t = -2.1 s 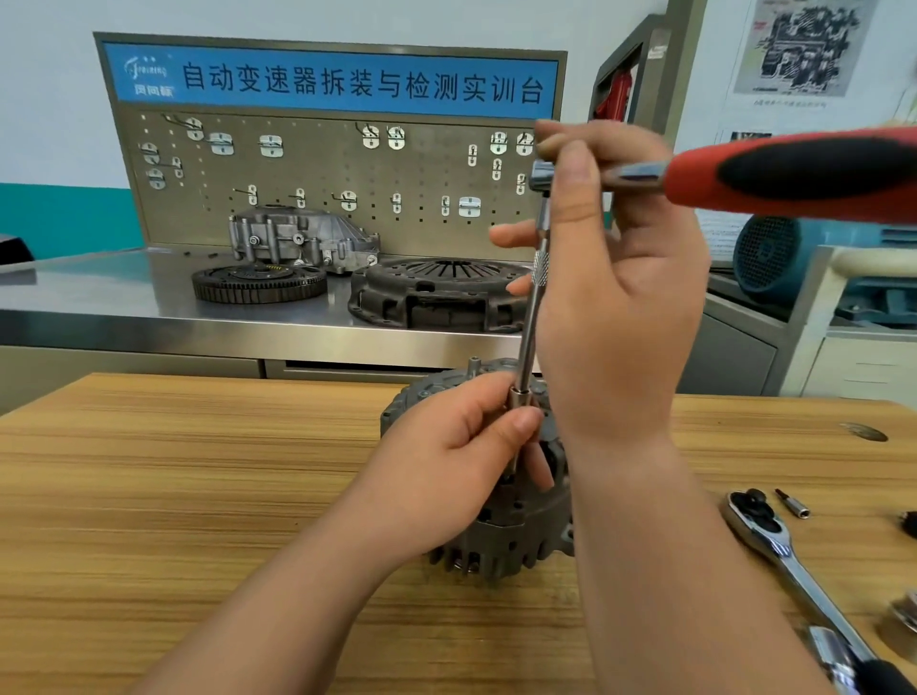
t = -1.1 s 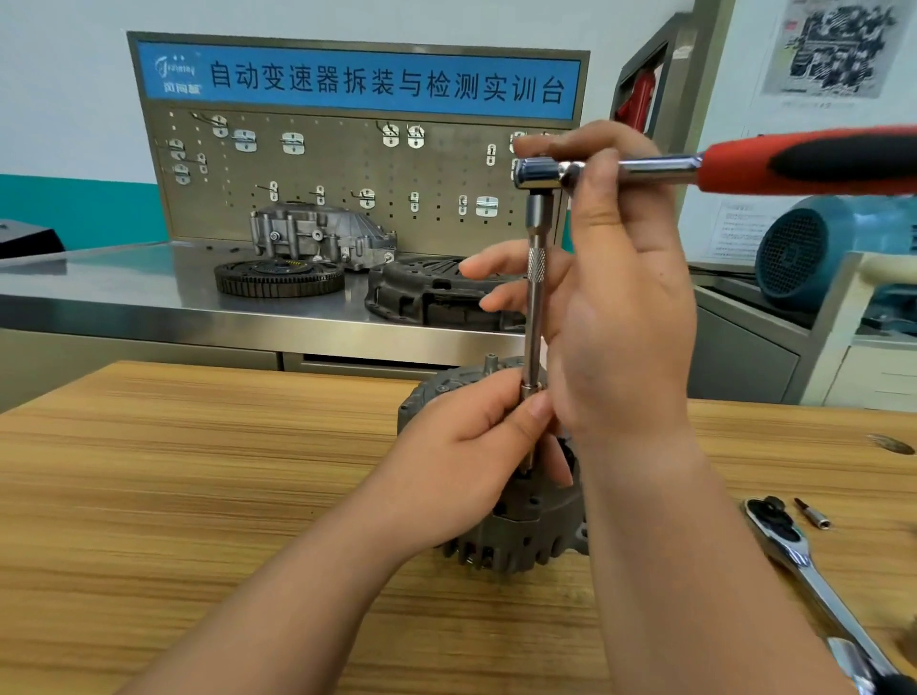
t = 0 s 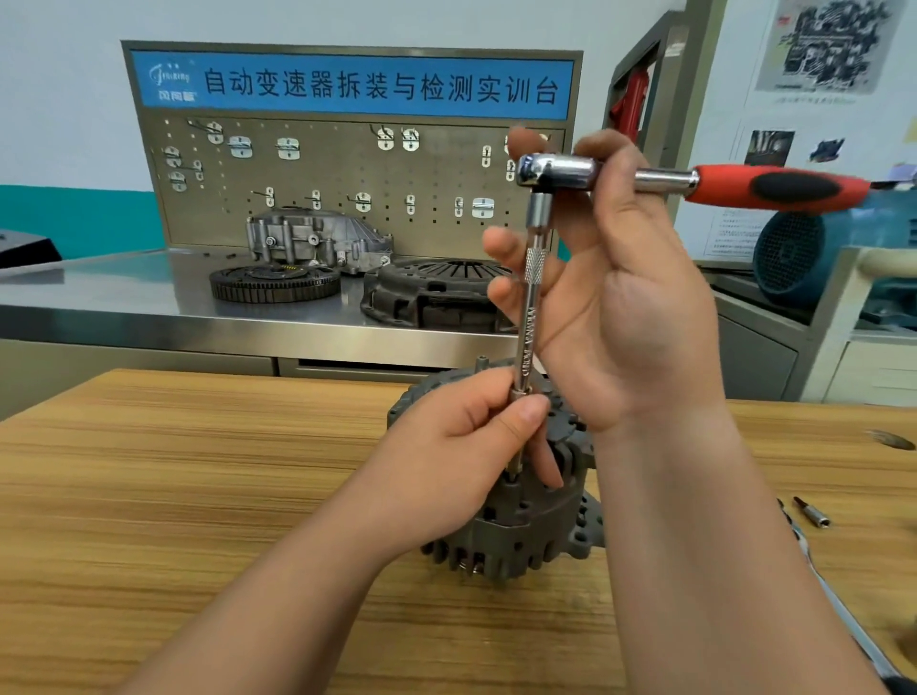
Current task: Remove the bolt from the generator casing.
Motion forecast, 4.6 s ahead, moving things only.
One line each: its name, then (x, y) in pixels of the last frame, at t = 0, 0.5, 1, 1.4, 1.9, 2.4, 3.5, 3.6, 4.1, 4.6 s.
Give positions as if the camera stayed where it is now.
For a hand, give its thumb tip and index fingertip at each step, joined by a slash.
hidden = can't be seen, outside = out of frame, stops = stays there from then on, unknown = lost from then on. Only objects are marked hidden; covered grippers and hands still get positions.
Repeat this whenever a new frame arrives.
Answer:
red-handled ratchet wrench with extension and socket: (652, 181) (649, 179) (623, 165) (657, 183) (655, 173) (642, 163) (650, 169) (655, 174) (650, 167) (648, 169)
left hand: (539, 388)/(555, 435) (540, 380)/(563, 414) (541, 383)/(564, 414) (542, 392)/(555, 429) (537, 382)/(568, 411) (541, 387)/(548, 425) (547, 379)/(562, 405) (537, 388)/(562, 415) stops
right hand: (605, 156)/(574, 155) (601, 151)/(570, 149) (556, 156)/(537, 154) (617, 157)/(586, 144) (602, 155)/(565, 150) (566, 151)/(549, 148) (588, 146)/(552, 147) (605, 144)/(572, 147) (581, 145)/(556, 146) (575, 149)/(561, 145)

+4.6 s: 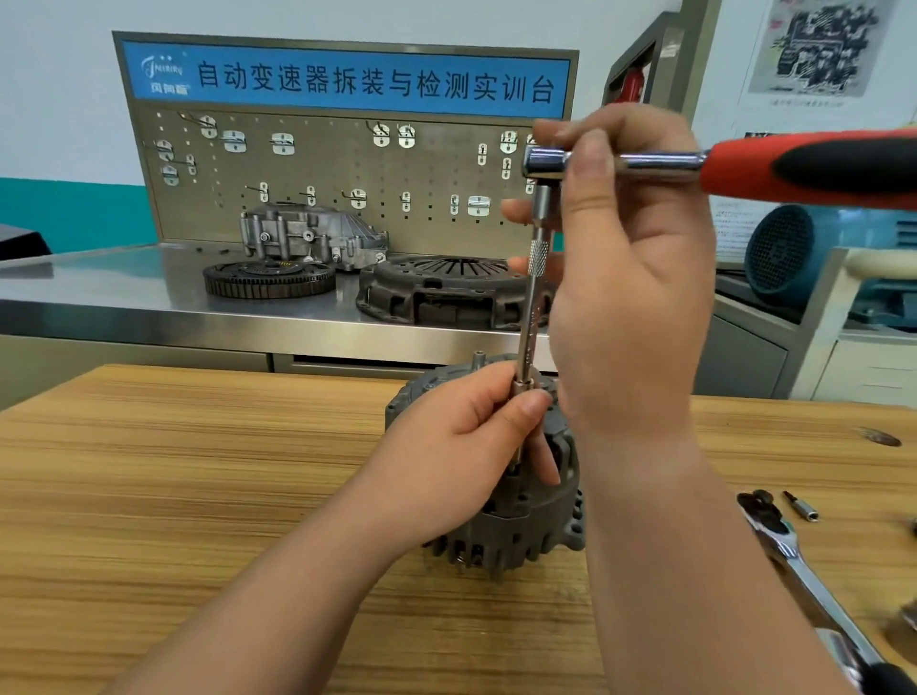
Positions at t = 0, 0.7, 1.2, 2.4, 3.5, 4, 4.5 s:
red-handled ratchet wrench with extension and socket: (648, 165) (659, 168) (662, 174) (625, 159) (664, 172) (641, 160) (661, 165)
left hand: (541, 385)/(559, 410) (540, 386)/(557, 424) (538, 382)/(567, 410) (544, 387)/(564, 404) (543, 384)/(555, 429) (551, 383)/(560, 416) (547, 393)/(551, 432)
right hand: (577, 145)/(563, 140) (614, 137)/(571, 139) (613, 148)/(571, 141) (547, 147)/(535, 143) (620, 144)/(585, 137) (573, 145)/(551, 136) (592, 146)/(581, 129)

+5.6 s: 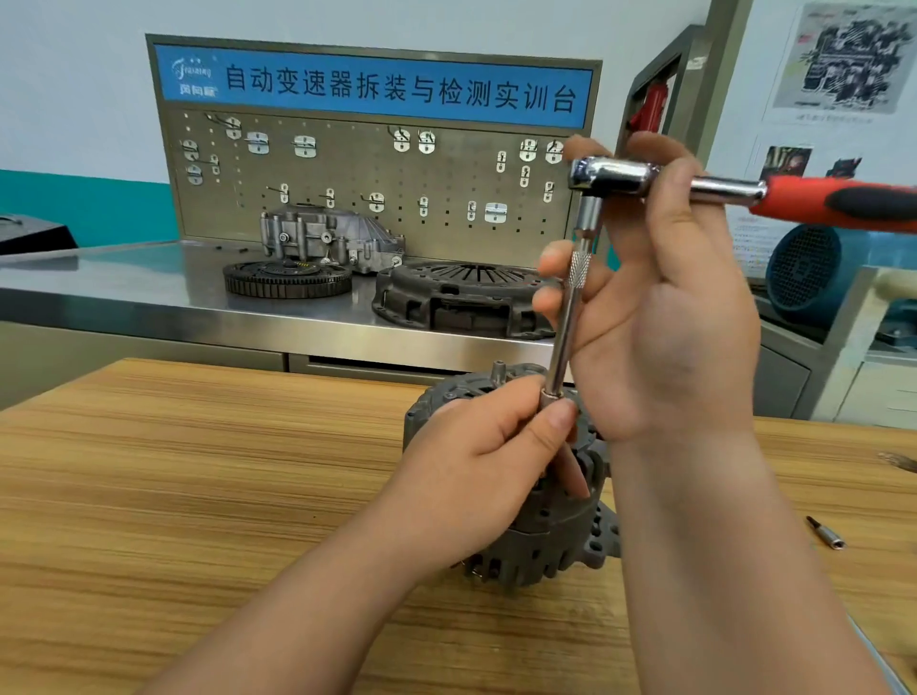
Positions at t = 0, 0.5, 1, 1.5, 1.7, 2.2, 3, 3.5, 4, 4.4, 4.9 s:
red-handled ratchet wrench with extension and socket: (712, 189) (675, 173) (695, 170) (716, 190) (705, 173) (714, 191) (712, 182) (718, 179) (683, 167) (728, 204) (702, 176)
left hand: (575, 395)/(573, 438) (578, 403)/(585, 427) (567, 403)/(589, 437) (571, 413)/(593, 448) (570, 415)/(580, 459) (558, 397)/(581, 431) (563, 396)/(569, 428) (568, 395)/(573, 405) (568, 404)/(587, 413) (568, 413)/(574, 446) (576, 422)/(585, 430)
right hand: (659, 168)/(624, 151) (611, 159)/(595, 155) (623, 153)/(608, 148) (675, 161)/(637, 141) (643, 156)/(612, 151) (662, 166)/(624, 158) (652, 169)/(623, 153) (651, 153)/(614, 141) (607, 153)/(592, 142) (685, 161)/(637, 154) (631, 156)/(622, 141)

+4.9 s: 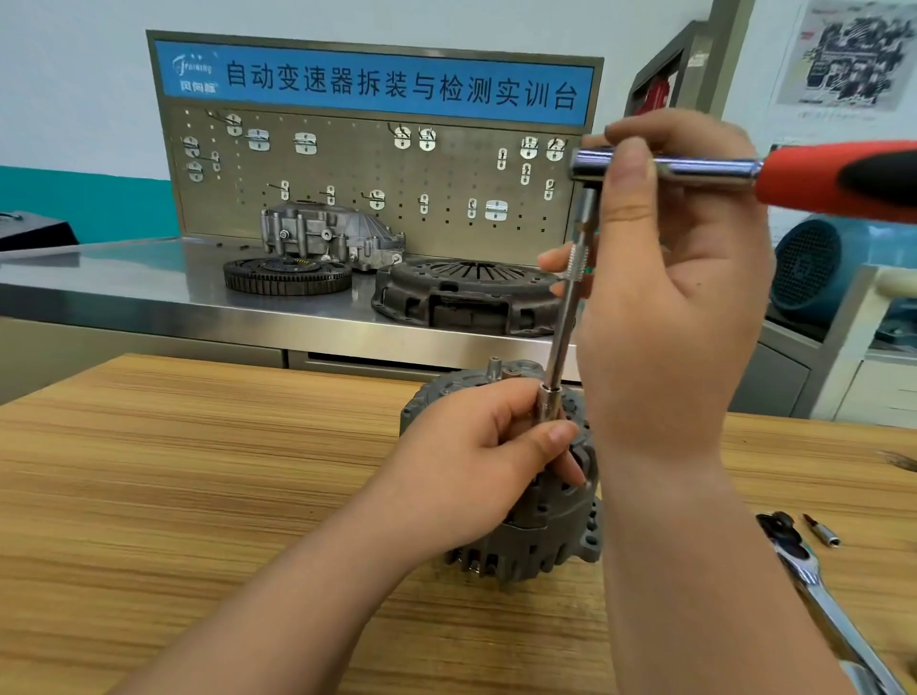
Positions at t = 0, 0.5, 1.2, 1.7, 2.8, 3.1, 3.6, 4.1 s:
red-handled ratchet wrench with extension and socket: (695, 171) (712, 181) (707, 181) (694, 168) (679, 159) (690, 164) (689, 165) (714, 178)
left hand: (570, 418)/(580, 425) (561, 401)/(585, 420) (561, 397)/(585, 414) (571, 392)/(580, 420) (572, 392)/(587, 402) (568, 384)/(584, 413) (572, 390)/(588, 408) (581, 386)/(583, 413)
right hand: (623, 150)/(613, 135) (662, 154)/(622, 140) (650, 158)/(624, 145) (622, 154)/(607, 129) (595, 156)/(583, 122) (615, 151)/(583, 109) (605, 159)/(615, 108) (653, 157)/(658, 111)

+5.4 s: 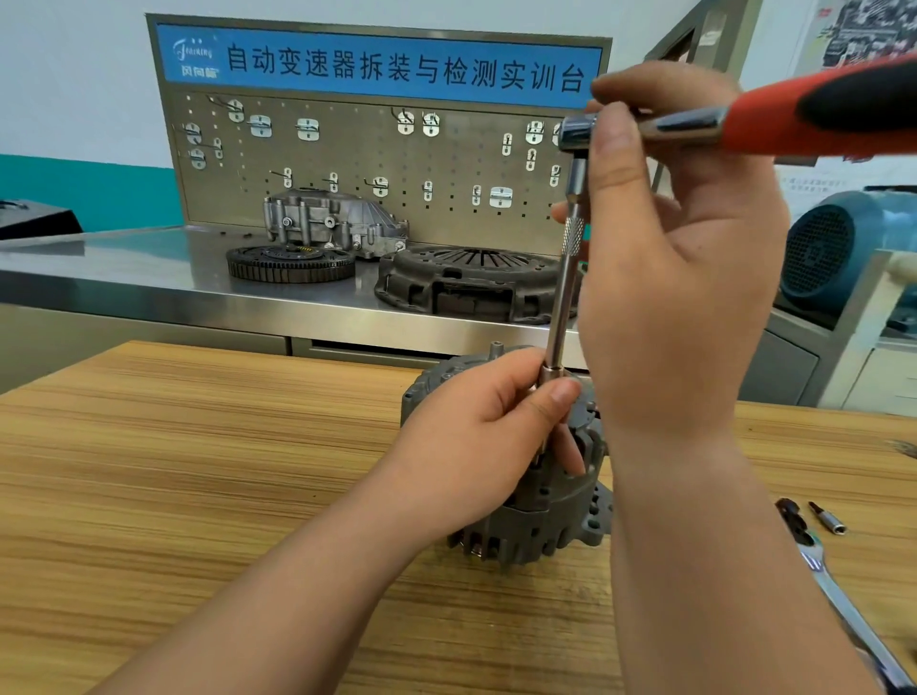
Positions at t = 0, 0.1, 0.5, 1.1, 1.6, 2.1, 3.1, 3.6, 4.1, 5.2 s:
red-handled ratchet wrench with extension and socket: (673, 126) (693, 128) (706, 134) (717, 148) (713, 136) (703, 125) (714, 131) (702, 131) (706, 150) (694, 128)
left hand: (568, 370)/(575, 402) (578, 366)/(582, 391) (575, 369)/(592, 387) (573, 371)/(583, 411) (574, 366)/(591, 393) (576, 381)/(588, 390) (577, 372)/(589, 404) (571, 372)/(570, 423) (578, 373)/(585, 414) (575, 371)/(600, 391)
right hand: (603, 125)/(605, 85) (625, 120)/(611, 100) (639, 125)/(622, 103) (663, 128)/(633, 99) (643, 125)/(618, 98) (633, 119)/(621, 88) (644, 125)/(610, 104) (625, 126)/(614, 92) (659, 130)/(632, 99) (612, 113)/(593, 80)

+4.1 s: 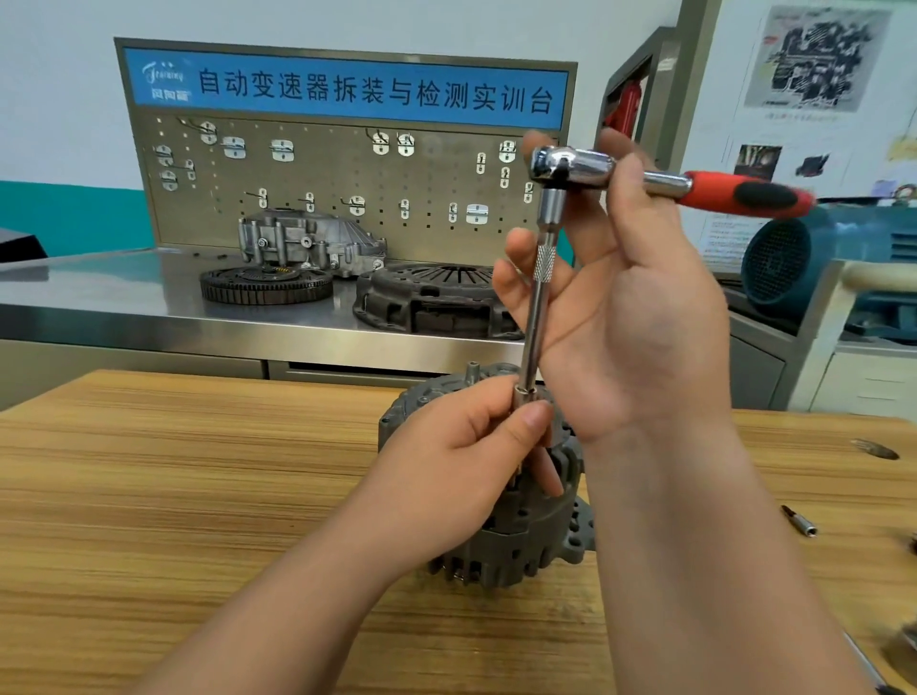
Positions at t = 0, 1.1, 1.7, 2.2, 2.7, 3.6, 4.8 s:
red-handled ratchet wrench with extension and socket: (656, 182) (642, 164) (660, 163) (676, 174) (659, 165) (674, 175) (654, 166)
left hand: (548, 395)/(557, 434) (546, 393)/(571, 411) (549, 398)/(573, 410) (549, 400)/(556, 431) (550, 393)/(566, 419) (553, 399)/(562, 435) (551, 386)/(552, 399)
right hand: (612, 163)/(585, 135) (565, 152)/(544, 122) (588, 152)/(569, 135) (627, 151)/(576, 141) (588, 148)/(564, 134) (631, 149)/(581, 128) (590, 148)/(557, 139)

